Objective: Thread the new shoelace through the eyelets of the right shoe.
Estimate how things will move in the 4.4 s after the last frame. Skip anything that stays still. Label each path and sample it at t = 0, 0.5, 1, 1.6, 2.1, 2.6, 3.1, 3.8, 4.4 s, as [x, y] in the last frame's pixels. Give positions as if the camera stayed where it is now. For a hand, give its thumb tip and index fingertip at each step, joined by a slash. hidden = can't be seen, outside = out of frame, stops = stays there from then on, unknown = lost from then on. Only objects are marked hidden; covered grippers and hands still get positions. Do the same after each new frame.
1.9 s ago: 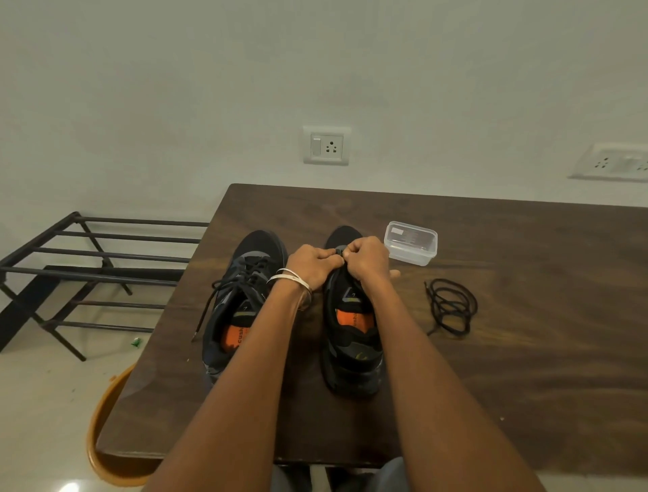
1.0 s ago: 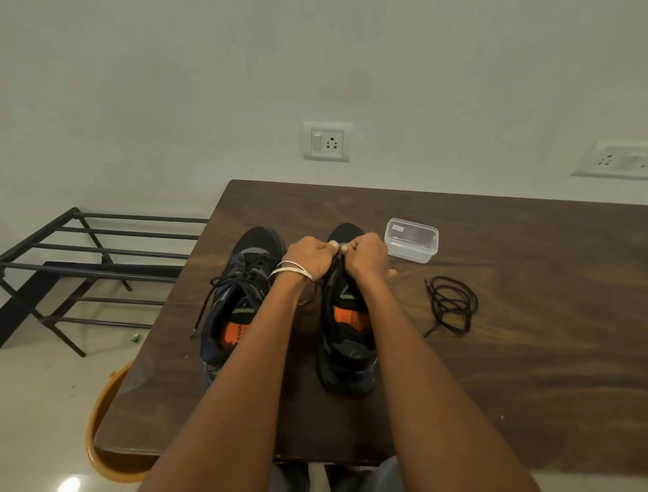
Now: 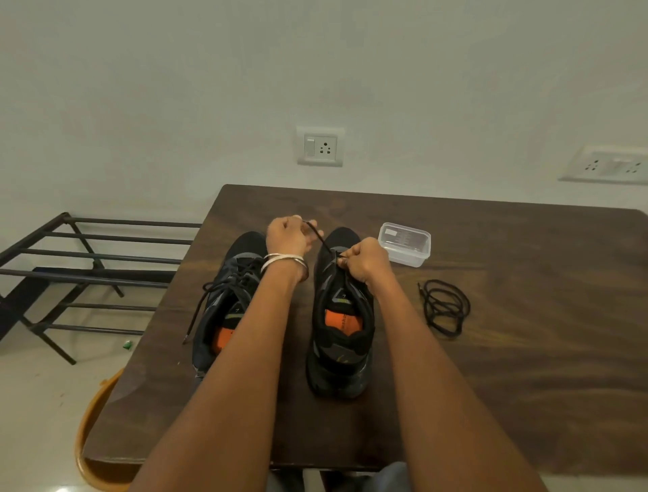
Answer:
black shoelace: [441, 305] [418, 295] [405, 288] [395, 276] [410, 288] [364, 238] [347, 228] [341, 222] [347, 229]
left hand: [295, 219]/[302, 220] [325, 243]/[322, 244] [275, 203]/[286, 209] [359, 231]/[361, 227] [341, 227]/[340, 208] [286, 232]/[289, 231] [314, 221]/[323, 224] [294, 211]/[299, 217] [343, 230]/[341, 233]
right hand: [339, 260]/[340, 265] [337, 259]/[338, 267] [336, 257]/[339, 264] [363, 228]/[363, 227] [392, 231]/[398, 239] [409, 234]/[423, 239] [374, 233]/[379, 239] [381, 230]/[385, 237] [360, 232]/[361, 236]

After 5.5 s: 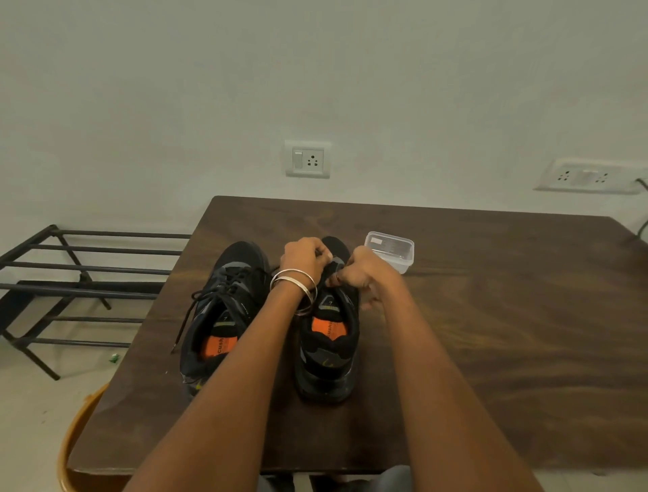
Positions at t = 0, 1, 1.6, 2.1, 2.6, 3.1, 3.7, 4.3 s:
black shoelace: [273, 276] [278, 291] [279, 292] [282, 291] [280, 290] [281, 293] [274, 281] [350, 253]
left hand: [326, 252]/[328, 257] [324, 271]/[325, 271] [328, 270]/[327, 269] [333, 265]/[323, 269] [330, 264]/[326, 269] [332, 264]/[331, 270] [335, 266]/[330, 269] [305, 237]/[310, 234]
right hand: [329, 282]/[342, 276] [345, 280]/[339, 283] [340, 285]/[342, 275] [346, 290]/[341, 274] [343, 291]/[340, 277] [348, 278]/[340, 275] [348, 263]/[344, 264] [360, 235]/[361, 250]

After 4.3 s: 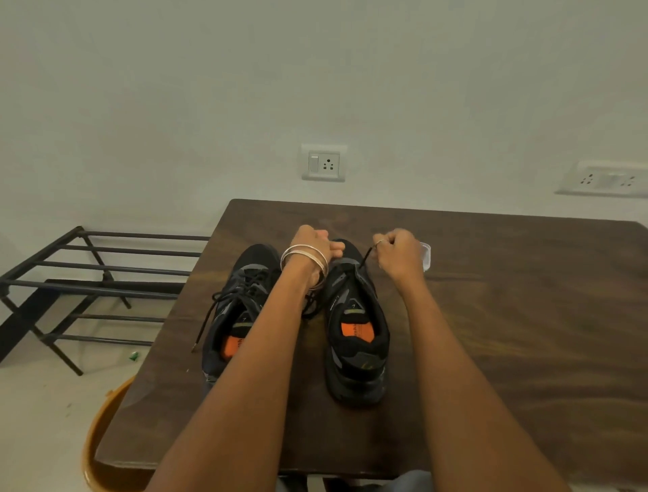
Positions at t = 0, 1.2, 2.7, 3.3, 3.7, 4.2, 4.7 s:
black shoelace: [367, 256] [363, 247] [347, 211] [333, 217] [311, 267] [338, 237] [357, 161]
left hand: [321, 239]/[326, 237] [360, 232]/[361, 233] [308, 92]/[317, 91] [263, 112]/[274, 108] [283, 229]/[274, 238] [374, 278]/[345, 277] [358, 290]/[332, 269]
right hand: [377, 239]/[377, 254] [362, 226]/[363, 215] [339, 255]/[333, 243] [337, 259]/[327, 250] [358, 245]/[353, 242] [360, 244]/[358, 254] [376, 151]/[372, 158]

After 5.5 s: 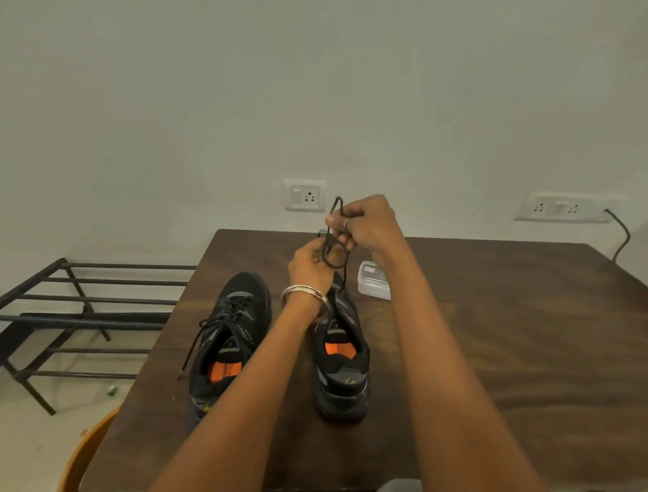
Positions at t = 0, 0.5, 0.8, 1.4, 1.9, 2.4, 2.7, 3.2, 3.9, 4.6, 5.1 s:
black shoelace: [335, 233] [357, 268] [357, 282] [360, 290] [338, 281] [400, 328] [397, 328] [398, 330] [395, 332] stops
black sneaker with orange insole: [338, 340] [338, 340] [338, 340] [338, 340] [338, 340] [338, 341] [337, 346] [335, 351] stops
left hand: [334, 249]/[339, 243] [285, 255]/[285, 254] [352, 256]/[360, 255] [317, 266]/[328, 270] [324, 263]/[326, 267] [337, 295]/[322, 299] [327, 298]/[318, 295] [317, 297]/[321, 301] [317, 312]/[316, 301] [318, 314]/[314, 302] [318, 311]/[320, 301]
right hand: [331, 221]/[332, 226] [399, 224]/[386, 221] [376, 236]/[361, 242] [413, 284]/[417, 280] [341, 274]/[337, 274] [337, 291]/[334, 294] [332, 295]/[328, 300] [325, 308]/[329, 305] [331, 297]/[326, 304] [330, 307]/[325, 311] [328, 300]/[328, 303]

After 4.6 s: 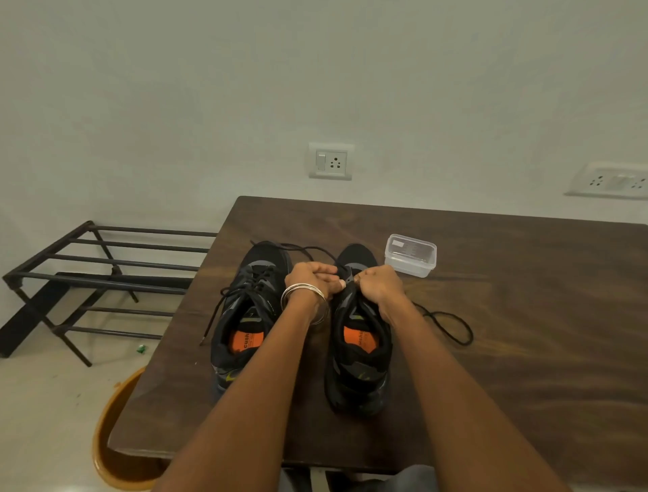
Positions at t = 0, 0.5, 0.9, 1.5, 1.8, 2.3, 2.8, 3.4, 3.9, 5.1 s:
black shoelace: [427, 312] [426, 316] [429, 315] [429, 316] [438, 315] [435, 316] [430, 316] [369, 279] [328, 247] [317, 252]
left hand: [343, 288]/[339, 275] [343, 285]/[345, 274] [346, 274]/[344, 271] [345, 276]/[344, 272] [364, 276]/[349, 272] [348, 273]/[344, 277] [345, 268]/[344, 277] [334, 264]/[335, 269] [298, 191]/[305, 191] [340, 282]/[325, 288]
right hand: [355, 281]/[350, 285] [353, 274]/[353, 277] [352, 279]/[355, 277] [350, 273]/[355, 278] [357, 282]/[352, 282] [353, 280]/[351, 279] [348, 277]/[349, 278] [354, 286]/[357, 281] [352, 283]/[377, 283] [354, 290]/[369, 289]

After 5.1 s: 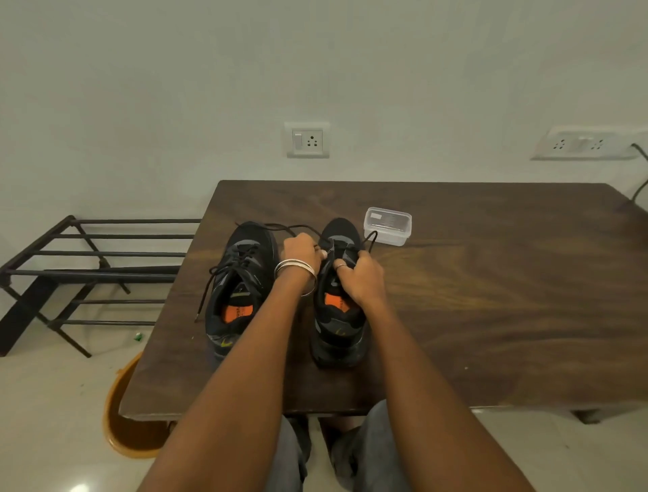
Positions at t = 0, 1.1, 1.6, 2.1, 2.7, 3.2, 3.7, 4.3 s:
black shoelace: [299, 228] [298, 228] [296, 228] [301, 271] [308, 255] [340, 211] [304, 283] [300, 284]
left hand: [322, 254]/[309, 261] [325, 247]/[314, 265] [315, 242]/[301, 258] [317, 254]/[315, 264] [309, 196]/[310, 187] [331, 216]/[337, 208] [347, 223]/[347, 212] [320, 224]/[315, 199]
right hand: [335, 261]/[350, 259] [336, 263]/[354, 257] [336, 261]/[351, 258] [360, 236]/[361, 243] [364, 228]/[354, 228] [392, 197]/[393, 186] [350, 216]/[351, 200] [369, 227]/[363, 219]

